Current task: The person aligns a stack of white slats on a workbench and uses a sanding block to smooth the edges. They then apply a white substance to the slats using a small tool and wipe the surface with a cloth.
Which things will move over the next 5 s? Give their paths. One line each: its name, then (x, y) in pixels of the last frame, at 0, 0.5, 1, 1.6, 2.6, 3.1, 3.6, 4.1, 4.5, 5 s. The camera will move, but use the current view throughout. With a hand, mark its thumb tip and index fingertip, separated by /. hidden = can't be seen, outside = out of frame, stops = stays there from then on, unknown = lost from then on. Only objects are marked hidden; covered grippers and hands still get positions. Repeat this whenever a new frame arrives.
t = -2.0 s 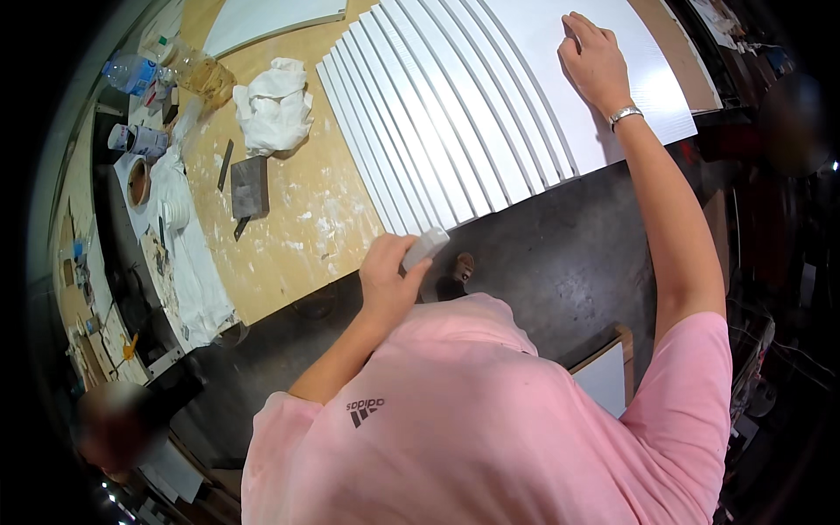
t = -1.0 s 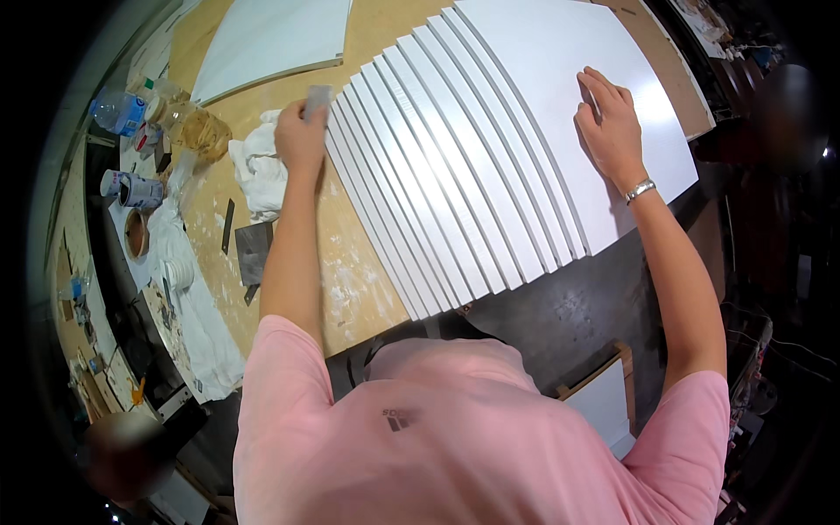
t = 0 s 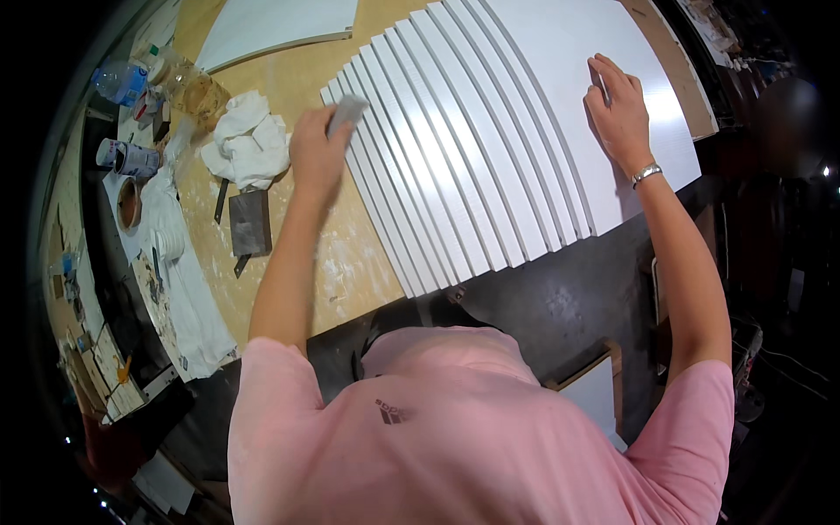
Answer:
small grey sanding block: (345, 117) (422, 309) (339, 133) (339, 135) (336, 142) (316, 90) (392, 282) (371, 279) (338, 166) (302, 85)
left hand: (348, 129)/(339, 115) (413, 320)/(412, 300) (342, 144)/(333, 128) (342, 148)/(335, 131) (340, 150)/(325, 142) (321, 97)/(307, 94) (398, 293)/(383, 279) (379, 284)/(363, 276) (346, 169)/(330, 173) (312, 90)/(296, 95)

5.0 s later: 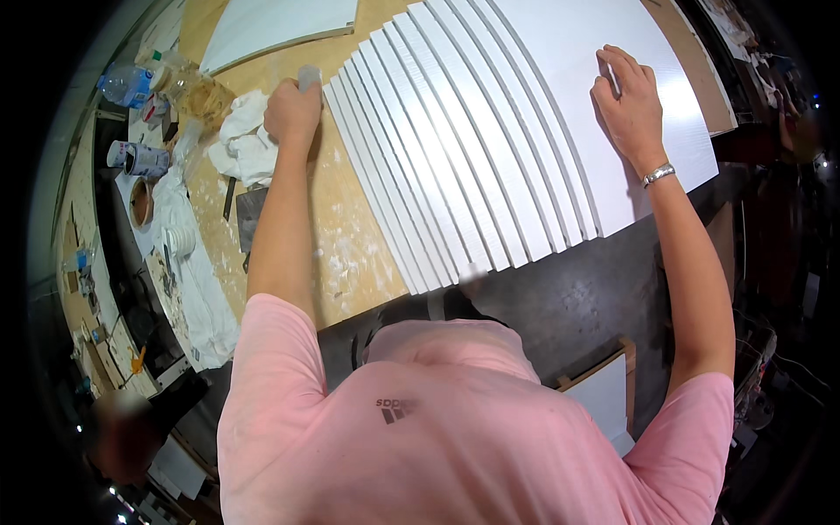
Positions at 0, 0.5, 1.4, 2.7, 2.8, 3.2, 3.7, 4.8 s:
small grey sanding block: (308, 81) (368, 229) (403, 322) (457, 311) (455, 315) (498, 289) (326, 281) hidden
crumpled white cloth: (243, 139) (243, 139) (243, 139) (243, 139) (243, 139) (243, 139) (243, 139) (271, 125)
left hand: (317, 86)/(303, 91) (377, 229)/(359, 228) (411, 318)/(399, 307) (452, 311)/(447, 299) (450, 315)/(445, 301) (490, 291)/(487, 275) (336, 274)/(312, 260) (264, 122)/(250, 112)

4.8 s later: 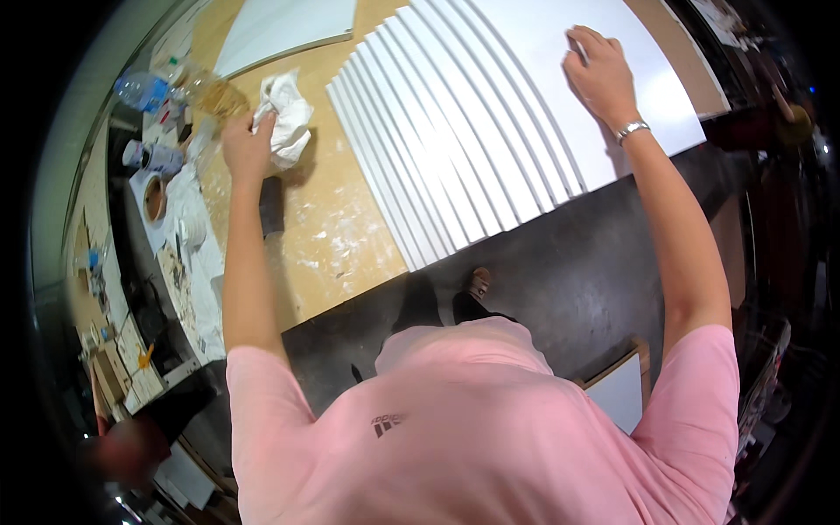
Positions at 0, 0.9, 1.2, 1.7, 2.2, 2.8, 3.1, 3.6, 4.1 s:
crumpled white cloth: (283, 118) (587, 160) (558, 158) (541, 175) (510, 95) (426, 7) (420, 30) (536, 166) outside
left hand: (278, 115)/(265, 106) (550, 150)/(579, 135) (528, 142)/(548, 123) (516, 177)/(527, 163) (503, 131)/(509, 118) (411, 2)/outside (418, 45)/(419, 25) (515, 171)/(537, 144) outside

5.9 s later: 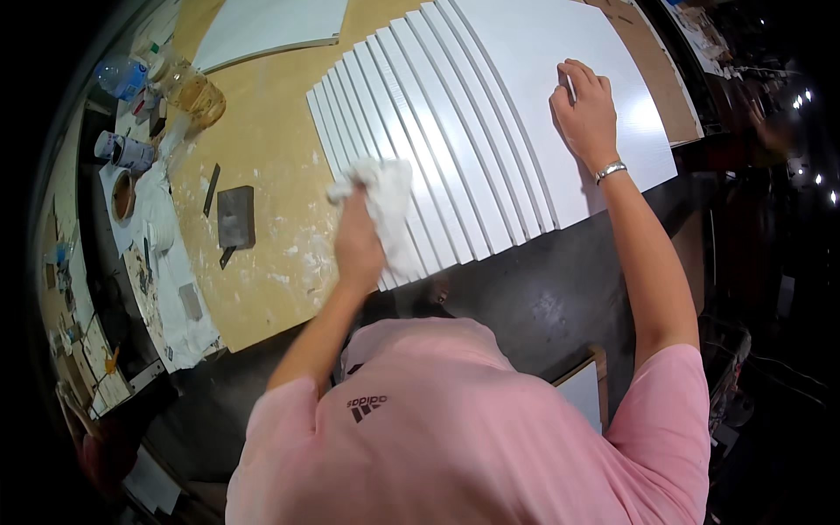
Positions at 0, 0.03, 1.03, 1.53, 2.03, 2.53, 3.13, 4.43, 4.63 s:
crumpled white cloth: (383, 207) (393, 230) (388, 151) (430, 247) (365, 260) (346, 86) (366, 71) (380, 207) (351, 136)
left hand: (374, 211)/(367, 181) (381, 232)/(376, 205) (391, 178)/(398, 160) (409, 279)/(430, 253) (354, 277)/(368, 256) (349, 96)/(355, 67) (354, 59)/(352, 52) (375, 229)/(373, 200) (330, 142)/(326, 122)
right hand: (564, 90)/(562, 69) (563, 89)/(561, 69) (562, 82)/(559, 78) (566, 82)/(562, 76) (565, 85)/(562, 71) (573, 103)/(568, 76) (585, 114)/(576, 84) (582, 107)/(574, 78) (581, 102)/(573, 76)

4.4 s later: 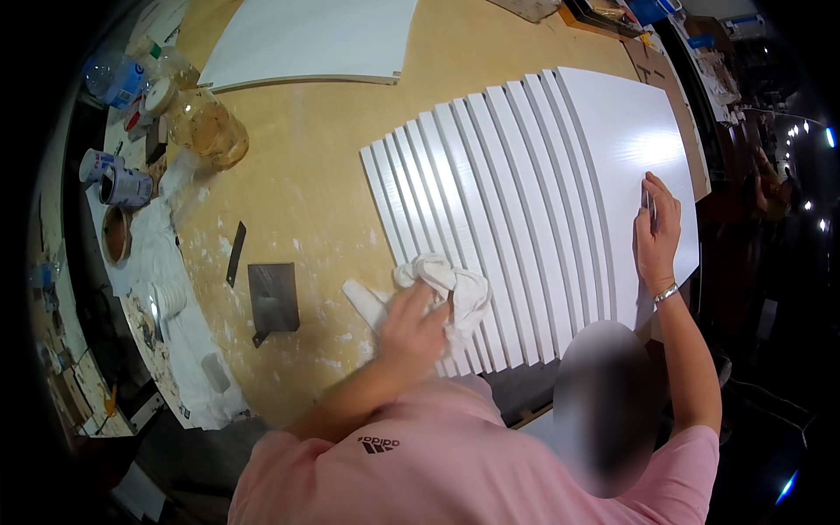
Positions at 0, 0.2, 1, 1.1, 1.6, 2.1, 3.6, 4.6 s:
crumpled white cloth: (444, 294) (420, 215) (417, 338) (447, 315) (398, 332) (356, 404) (530, 144) (573, 338)
left hand: (436, 315)/(438, 287) (394, 218)/(389, 191) (401, 364)/(398, 340) (433, 352)/(442, 329) (358, 354)/(378, 335) (331, 413)/(345, 403) (553, 164)/(559, 130) (572, 333)/(570, 320)
right hand: (645, 213)/(644, 182) (645, 209)/(644, 181) (634, 178)/(636, 153) (635, 179)/(634, 158) (643, 184)/(638, 173) (640, 190)/(637, 181) (631, 201)/(633, 188) (540, 126)/(532, 96)

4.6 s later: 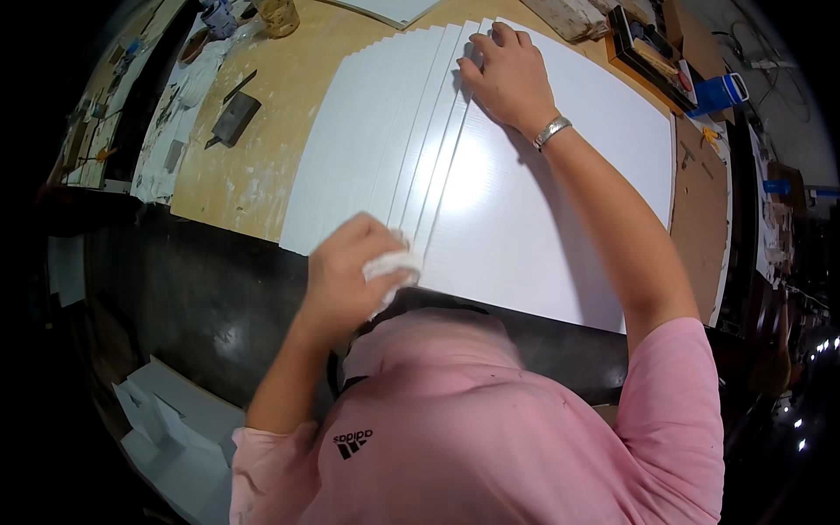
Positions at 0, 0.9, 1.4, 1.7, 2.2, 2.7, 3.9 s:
crumpled white cloth: (392, 266) (359, 223) (390, 134) (333, 274) (317, 191) (359, 130) (311, 257)
left hand: (396, 263)/(396, 237) (352, 234)/(352, 195) (398, 124)/(404, 97) (326, 268)/(327, 242) (314, 164)/(312, 132) (368, 137)/(369, 104) (312, 215)/(309, 203)
right hand: (469, 62)/(481, 45) (481, 60)/(486, 38) (486, 62)/(487, 41) (485, 62)/(486, 41) (487, 62)/(488, 41) (491, 60)/(491, 38) (483, 70)/(487, 60)

